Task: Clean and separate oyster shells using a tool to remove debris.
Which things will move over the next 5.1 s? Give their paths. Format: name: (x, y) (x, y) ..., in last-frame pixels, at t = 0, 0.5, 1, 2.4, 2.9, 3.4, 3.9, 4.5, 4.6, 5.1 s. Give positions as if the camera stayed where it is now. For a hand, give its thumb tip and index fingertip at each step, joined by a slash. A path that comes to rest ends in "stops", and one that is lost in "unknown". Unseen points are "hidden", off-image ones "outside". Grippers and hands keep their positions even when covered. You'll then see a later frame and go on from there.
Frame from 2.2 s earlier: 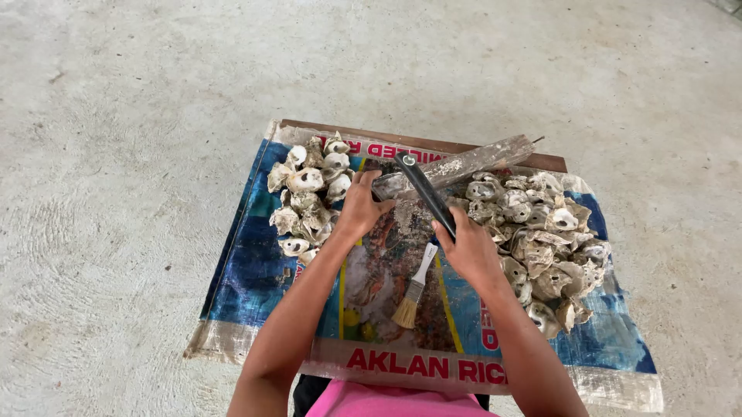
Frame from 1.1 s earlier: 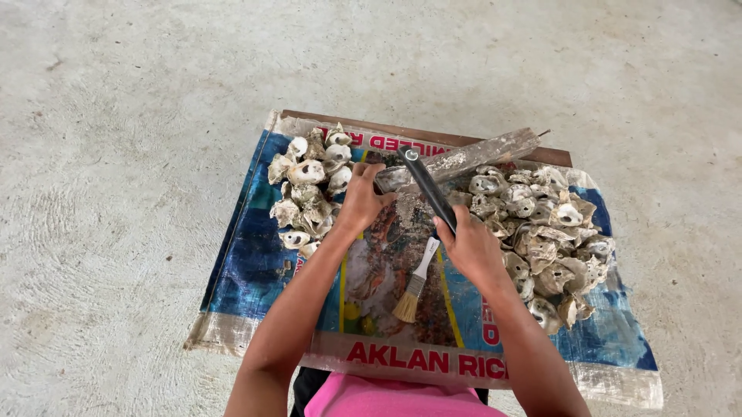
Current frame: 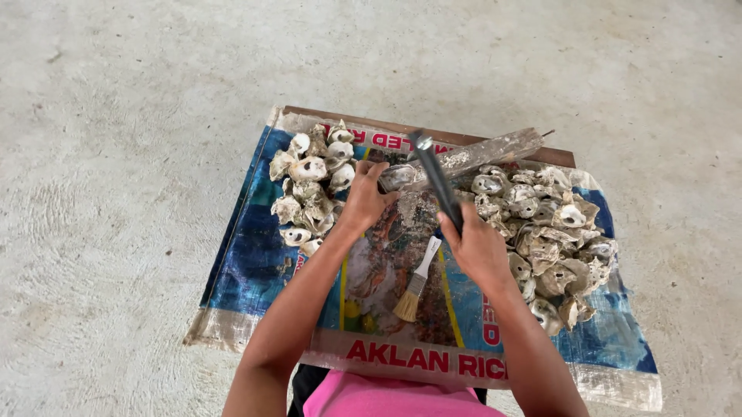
black pipe tool with nail: (437, 181) (440, 177) (438, 179) (417, 223) (417, 256) (530, 246) (520, 213) (441, 175) (430, 189) (441, 178)
white-handled paintbrush: (417, 280) (417, 280) (417, 280) (417, 280) (409, 277) (520, 271) (507, 282) stops
gray oblong oyster shell: (398, 176) (398, 178) (397, 176) (394, 175) (379, 159) (395, 171) (396, 175) stops
left hand: (399, 197)/(385, 164) (399, 198)/(386, 165) (398, 198)/(384, 165) (381, 200)/(383, 165) (382, 175)/(367, 151) (401, 191)/(384, 162) (399, 192)/(385, 160) stops
right hand: (441, 218)/(456, 214) (442, 216)/(459, 213) (441, 217)/(459, 206) (435, 270)/(427, 248) (436, 280)/(441, 269) (518, 293)/(542, 289) (502, 253)/(524, 262) (448, 216)/(461, 209) (439, 222)/(453, 217) (447, 219)/(462, 218)

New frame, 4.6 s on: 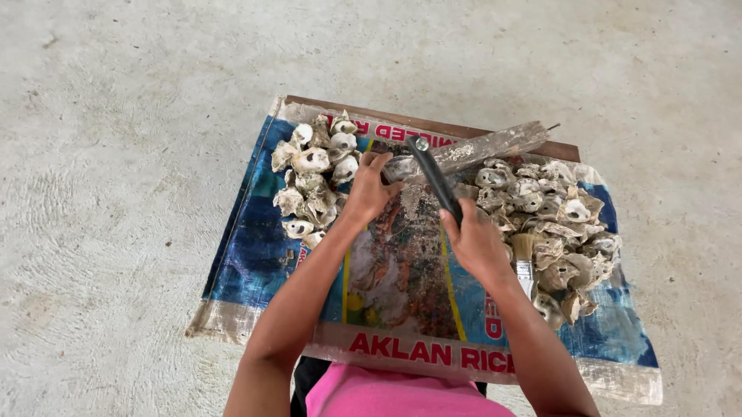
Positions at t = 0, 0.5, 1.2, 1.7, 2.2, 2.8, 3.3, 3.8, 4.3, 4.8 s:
black pipe tool with nail: (436, 180) (447, 168) (448, 170) (437, 183) (446, 172) (435, 184) (438, 186) (446, 173) (434, 186) (445, 170)
right hand: (444, 213)/(458, 208) (453, 210)/(467, 209) (450, 212)/(469, 205) (444, 217)/(460, 216) (448, 215)/(468, 210) (442, 216)/(460, 217) (442, 219)/(459, 221) (447, 214)/(466, 212) (442, 219)/(460, 224) (448, 212)/(466, 209)

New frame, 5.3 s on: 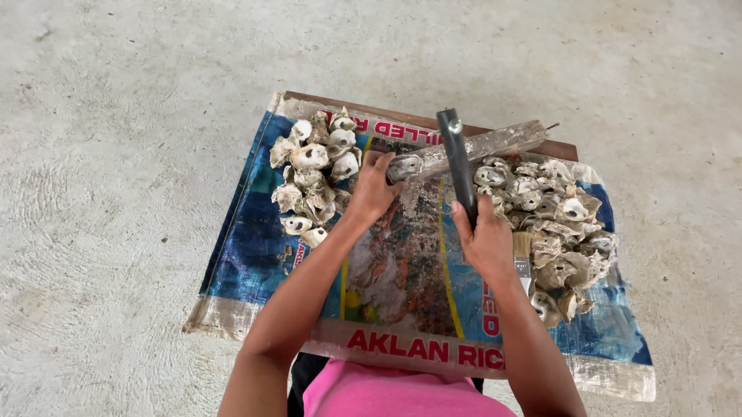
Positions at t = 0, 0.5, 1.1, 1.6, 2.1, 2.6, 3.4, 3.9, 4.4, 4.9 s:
black pipe tool with nail: (459, 164) (440, 178) (513, 159) (472, 216) (476, 214) (470, 157) (438, 170) (429, 188) (447, 170) (431, 191)
gray oblong oyster shell: (405, 168) (403, 167) (465, 219) (475, 290) stops
white oyster shell with dark spot: (344, 166) (344, 166) (344, 166) (344, 166) (346, 161) (378, 156) (392, 162) stops
left hand: (402, 186)/(391, 154) (403, 187)/(391, 154) (447, 210)/(456, 172) (343, 148)/(342, 131) (340, 177)/(339, 170) (394, 163)/(379, 158) (400, 177)/(387, 151) (399, 177)/(384, 150) (401, 175)/(384, 149) (405, 178)/(385, 151)
right hand: (456, 207)/(472, 206) (444, 213)/(462, 215) (485, 212)/(497, 197) (488, 266)/(499, 245) (484, 263)/(501, 248) (459, 205)/(474, 210) (447, 210)/(460, 204) (438, 218)/(448, 223) (454, 215)/(467, 212) (439, 227)/(455, 228)

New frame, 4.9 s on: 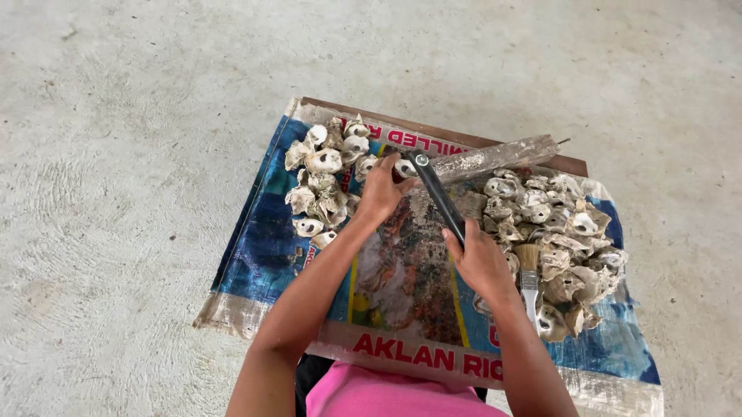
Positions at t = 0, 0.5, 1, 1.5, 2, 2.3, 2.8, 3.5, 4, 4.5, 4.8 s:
black pipe tool with nail: (439, 197) (442, 193) (457, 183) (438, 199) (440, 193) (447, 190) (455, 189) (456, 186) (437, 199) (445, 190) (444, 193)
right hand: (447, 232)/(462, 234) (449, 230)/(466, 234) (458, 227)/(473, 233) (445, 236)/(459, 233) (446, 228)/(460, 229) (451, 227)/(466, 225) (457, 229)/(475, 226) (457, 228)/(475, 221) (443, 234)/(460, 236) (448, 230)/(463, 231) (449, 231)/(466, 234)

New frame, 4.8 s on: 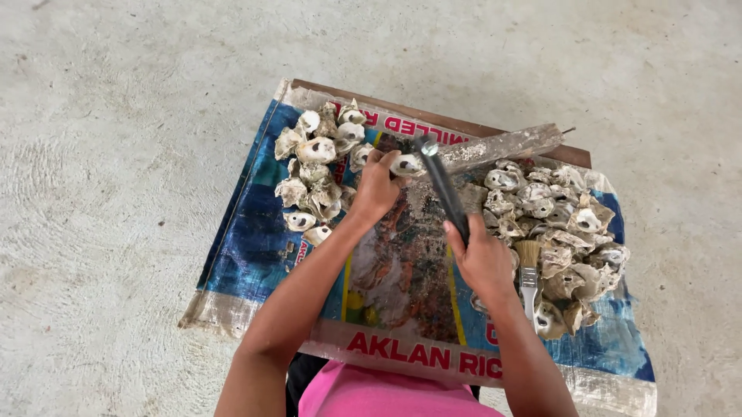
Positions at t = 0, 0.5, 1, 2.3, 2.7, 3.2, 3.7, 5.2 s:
right hand: (447, 228)/(465, 231) (444, 229)/(461, 232) (451, 228)/(470, 226) (447, 229)/(464, 231) (453, 230)/(472, 228) (448, 230)/(466, 231) (458, 229)/(478, 222) (447, 229)/(465, 235)

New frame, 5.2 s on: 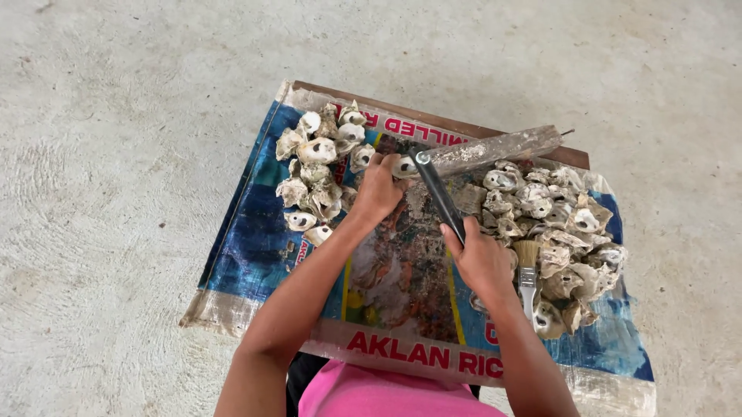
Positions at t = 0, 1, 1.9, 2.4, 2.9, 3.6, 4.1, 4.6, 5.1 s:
black pipe tool with nail: (438, 195) (438, 196) (443, 191) (443, 189) (437, 195) (437, 192) (453, 183) (438, 193) (448, 185)
right hand: (445, 230)/(463, 236) (445, 230)/(464, 236) (447, 228)/(466, 233) (446, 226)/(463, 236) (443, 228)/(462, 234) (445, 229)/(461, 233) (454, 226)/(473, 223) (444, 228)/(464, 231) (451, 226)/(470, 225)

